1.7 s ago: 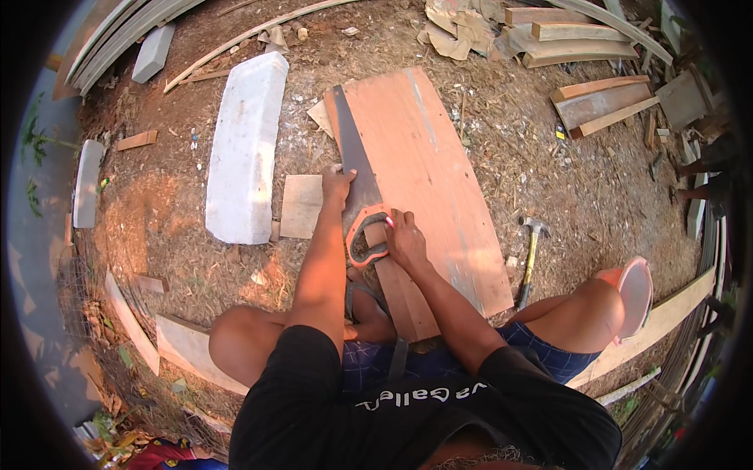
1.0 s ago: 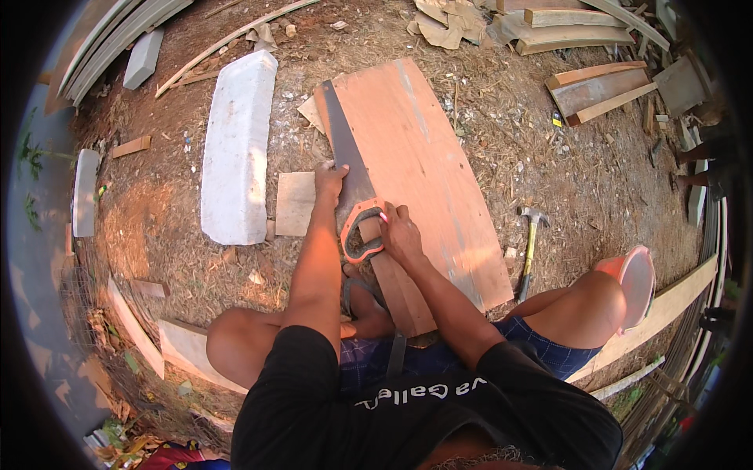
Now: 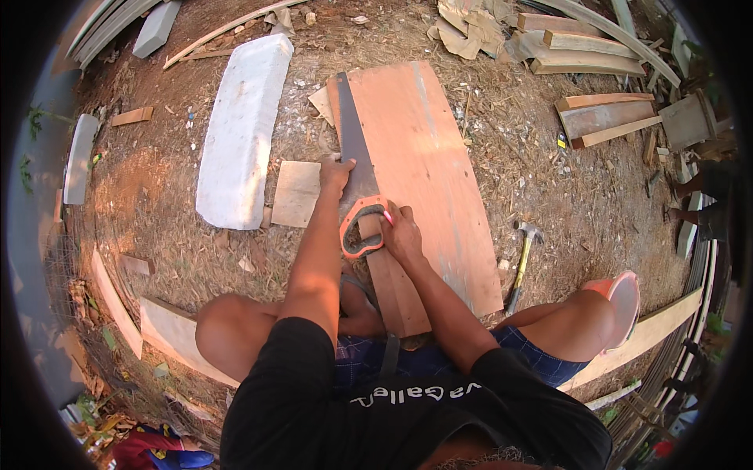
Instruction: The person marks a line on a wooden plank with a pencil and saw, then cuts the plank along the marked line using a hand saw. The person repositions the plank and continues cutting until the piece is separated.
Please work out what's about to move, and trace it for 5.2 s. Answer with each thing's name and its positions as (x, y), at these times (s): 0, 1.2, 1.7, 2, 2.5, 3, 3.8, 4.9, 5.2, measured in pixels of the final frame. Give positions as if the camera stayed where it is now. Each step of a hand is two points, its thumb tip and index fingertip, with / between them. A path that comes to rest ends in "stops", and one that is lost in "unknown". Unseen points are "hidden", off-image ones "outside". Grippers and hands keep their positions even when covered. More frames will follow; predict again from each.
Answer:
red pencil: (387, 216) (386, 218) (390, 216) (405, 175) (361, 80) (354, 78) (377, 163) (358, 97) (376, 151)
right hand: (383, 218)/(390, 202) (383, 222)/(386, 205) (384, 217)/(387, 203) (403, 151)/(404, 165) (359, 82)/(362, 77) (361, 77)/(362, 79) (388, 159)/(390, 164) (365, 91)/(366, 96) (386, 147)/(386, 148)

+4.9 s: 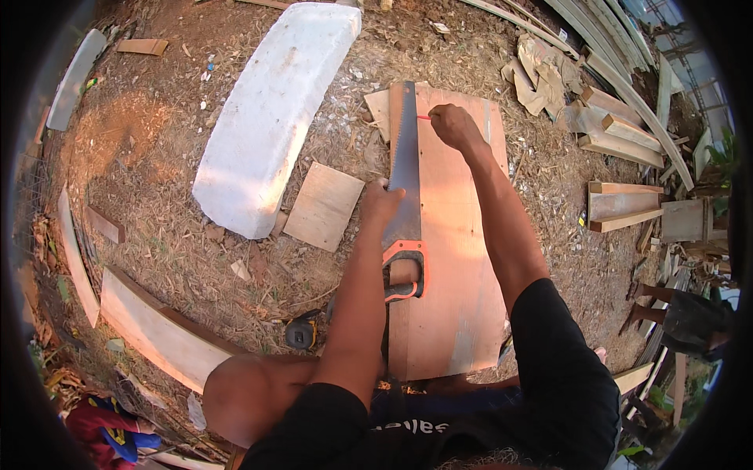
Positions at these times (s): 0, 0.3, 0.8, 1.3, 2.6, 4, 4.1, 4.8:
hand saw with orange handle: (406, 190) (409, 191) (407, 188) (405, 192) (403, 190) (506, 207) (488, 206) (468, 201)
red pencil: (425, 117) (431, 189) (467, 199) (447, 99) (439, 195) (516, 259) (496, 255) (478, 253)
left hand: (401, 191)/(391, 188) (401, 189)/(393, 186) (399, 185)/(390, 181) (402, 190)/(393, 187) (396, 185)/(388, 183) (440, 178)/(427, 157) (445, 178)/(435, 156) (455, 190)/(451, 160)
right hand: (436, 115)/(432, 120) (445, 189)/(441, 188) (493, 199)/(469, 191) (445, 96)/(440, 95) (441, 192)/(441, 196) (514, 259)/(520, 251) (496, 257)/(502, 249) (478, 254)/(485, 247)

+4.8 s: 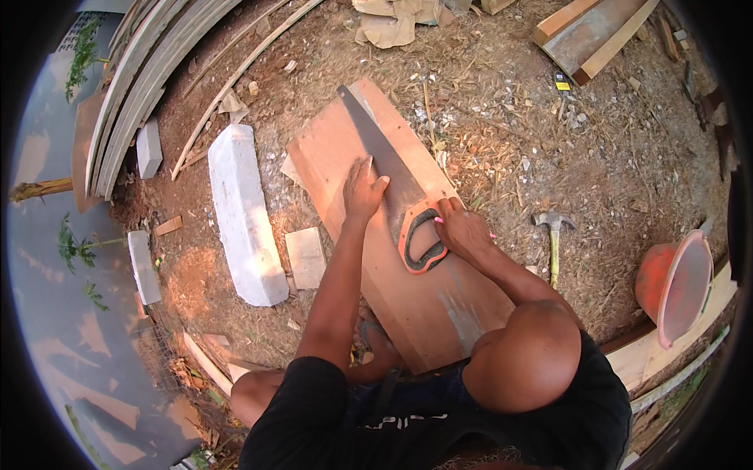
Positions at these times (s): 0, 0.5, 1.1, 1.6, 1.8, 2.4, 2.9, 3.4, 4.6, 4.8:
red pencil: (440, 220) (436, 222) (434, 223) (435, 222) (438, 221) (401, 103) (363, 77) (359, 78) (376, 93) (364, 85)
left hand: (385, 179)/(368, 157) (382, 181)/(364, 159) (382, 181)/(364, 160) (384, 182)/(365, 160) (382, 182)/(366, 156) (394, 182)/(383, 153) stops
right hand: (440, 221)/(446, 209) (437, 222)/(443, 212) (435, 222)/(441, 214) (434, 224)/(442, 214) (436, 224)/(442, 213) (381, 105)/(400, 110) (357, 83)/(360, 80) (351, 83)/(353, 82) (371, 100)/(372, 95) (359, 89)/(359, 84)

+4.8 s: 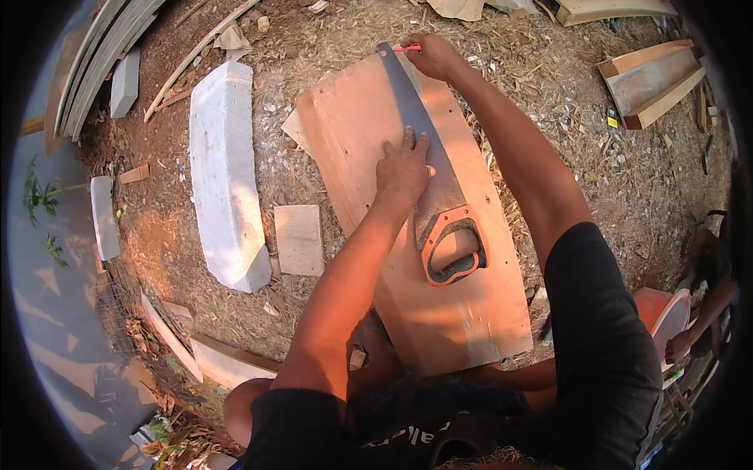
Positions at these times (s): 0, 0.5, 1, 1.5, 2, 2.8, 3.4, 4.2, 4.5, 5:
hand saw with orange handle: (433, 162) (437, 164) (437, 159) (426, 162) (499, 150) hidden hidden (45, 189) hidden outside
wide reddish plywood plank: (418, 209) (418, 209) (418, 209) (409, 206) (400, 198) (159, 469) (157, 415) (148, 202) (138, 219) (129, 281)
red pencil: (408, 48) (451, 112) (522, 156) (544, 190) stops
left hand: (429, 172)/(421, 135) (430, 172)/(423, 134) (430, 169)/(423, 131) (371, 82)/(361, 70) (325, 41)/(317, 53) unknown
right hand: (407, 51)/(405, 45) (452, 116)/(449, 115) (527, 188)/(522, 175) (479, 239)/(499, 221) (566, 224)/(572, 195) unknown

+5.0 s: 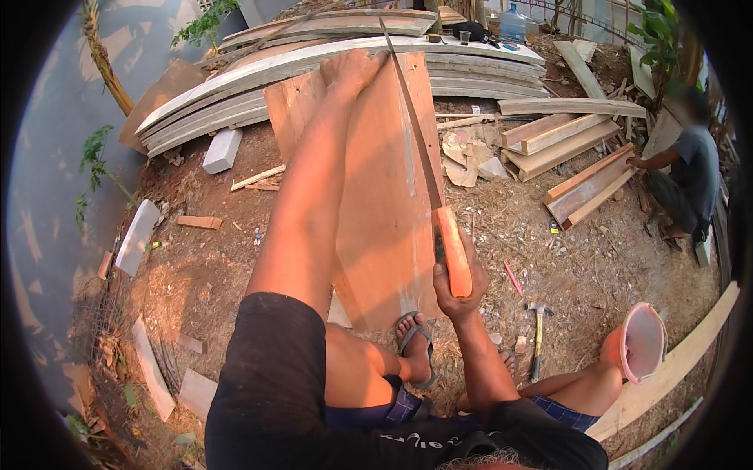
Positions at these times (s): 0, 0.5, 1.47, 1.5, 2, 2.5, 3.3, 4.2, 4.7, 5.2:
hand saw with orange handle: (432, 182) (440, 193) (424, 106) (423, 106) outside hidden hidden (217, 107) (220, 97) (223, 88)
wide reddish plywood plank: (371, 194) (371, 199) (377, 154) (375, 147) (237, 34) (58, 197) (45, 320) (106, 198) (94, 101) (125, 31)
left hand: (391, 53)/(364, 63) (386, 55)/(366, 62) (373, 61)/(355, 77) (376, 62)/(357, 82) (243, 0)/(229, 27) (41, 134)/(40, 170) unknown
right hand: (443, 262)/(460, 225) (452, 274)/(473, 234) (432, 158)/(449, 130) (435, 165)/(452, 139) unknown

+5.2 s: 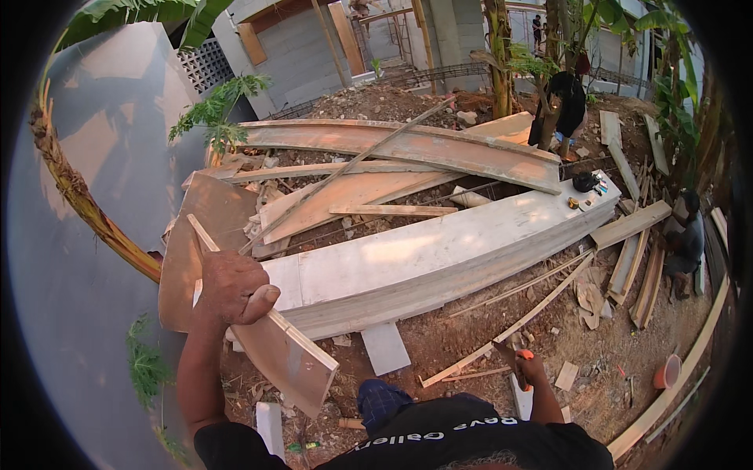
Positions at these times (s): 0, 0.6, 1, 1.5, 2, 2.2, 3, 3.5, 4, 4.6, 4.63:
hand saw with orange handle: (513, 360) (448, 438) (401, 450) (452, 379) (457, 315) (450, 303) (466, 298) (464, 300) (464, 298) (472, 297) (472, 296)
wide reddish plywood plank: (273, 341) (297, 250) (369, 259) (435, 271) (426, 281) (428, 281) (440, 280) (444, 275) stops
left hand: (277, 288)/(254, 294) (370, 225)/(355, 224) (437, 235)/(422, 232) (489, 255)/(489, 249) (446, 268)/(448, 248) unknown
right hand: (517, 362)/(520, 364) (448, 440)/(451, 445) (404, 447)/(401, 448) (439, 386)/(454, 386) (443, 313)/(462, 321) (438, 299)/(459, 309) (453, 294)/(472, 301) (452, 296)/(470, 301) (454, 296)/(471, 300) (453, 303)/(469, 306) (453, 303)/(468, 306)

